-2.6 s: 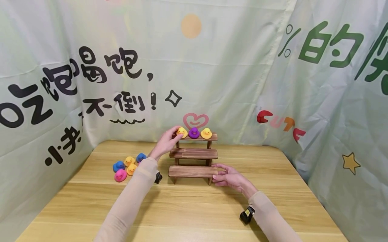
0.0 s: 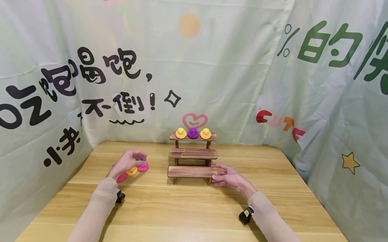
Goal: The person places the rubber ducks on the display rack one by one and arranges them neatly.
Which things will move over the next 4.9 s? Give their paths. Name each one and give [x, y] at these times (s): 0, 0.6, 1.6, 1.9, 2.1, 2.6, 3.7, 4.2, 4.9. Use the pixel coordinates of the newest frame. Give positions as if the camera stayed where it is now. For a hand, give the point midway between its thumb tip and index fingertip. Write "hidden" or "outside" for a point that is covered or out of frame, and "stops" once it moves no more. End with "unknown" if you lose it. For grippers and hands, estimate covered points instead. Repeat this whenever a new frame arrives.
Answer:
pink rubber duck: [143, 167] [144, 166] [149, 162] [152, 159] [152, 158] [156, 156] [162, 152] [166, 150] [178, 151]
left hand: [148, 160] [149, 165] [154, 159] [156, 157] [158, 157] [162, 156] [168, 153] [173, 150] [183, 152]

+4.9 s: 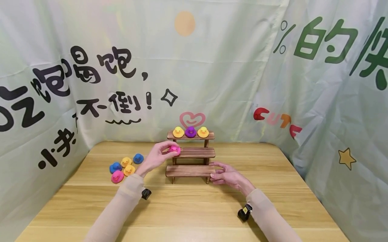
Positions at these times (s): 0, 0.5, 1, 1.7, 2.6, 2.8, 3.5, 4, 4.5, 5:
pink rubber duck: [175, 150] [180, 151] [187, 151] [196, 151] [202, 150] stops
left hand: [181, 151] [188, 151] [194, 151] [202, 151] [209, 149] [209, 149] [209, 149] [209, 149] [209, 149] [205, 149]

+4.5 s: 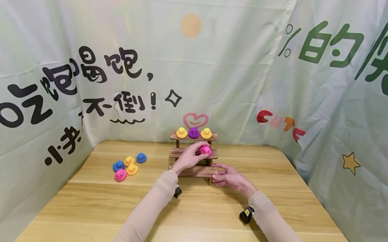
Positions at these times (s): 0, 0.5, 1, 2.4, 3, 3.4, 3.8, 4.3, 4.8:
left hand: [212, 151] [207, 150] [198, 149] [163, 154] [145, 160] [138, 164] [136, 169] [137, 171] [138, 172]

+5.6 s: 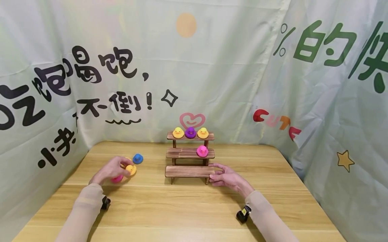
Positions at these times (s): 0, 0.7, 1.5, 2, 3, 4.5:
yellow rubber duck: [131, 170] [137, 163] [149, 160] [153, 156] [165, 151] [183, 151]
left hand: [134, 172] [141, 165] [154, 161] [158, 157] [169, 150] [188, 150]

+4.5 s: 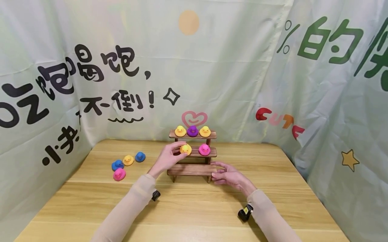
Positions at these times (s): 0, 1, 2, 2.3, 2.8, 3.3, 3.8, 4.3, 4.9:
left hand: [190, 149] [196, 148] [197, 149] [198, 150] [197, 149] [197, 149] [193, 149] [184, 149] [168, 148]

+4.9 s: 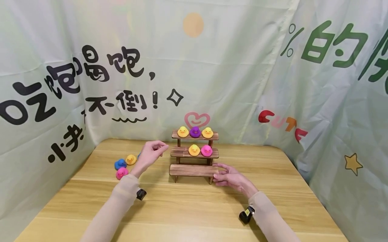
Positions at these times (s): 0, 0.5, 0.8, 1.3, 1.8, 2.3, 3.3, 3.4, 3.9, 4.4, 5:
pink rubber duck: [122, 173] [122, 173] [122, 173] [122, 173] [122, 173] [122, 173] [123, 173] [123, 173] [123, 174] [125, 166] [133, 160]
left hand: [171, 148] [161, 150] [157, 152] [146, 156] [137, 162] [128, 170] [125, 176] [125, 176] [125, 176] [128, 167] [136, 161]

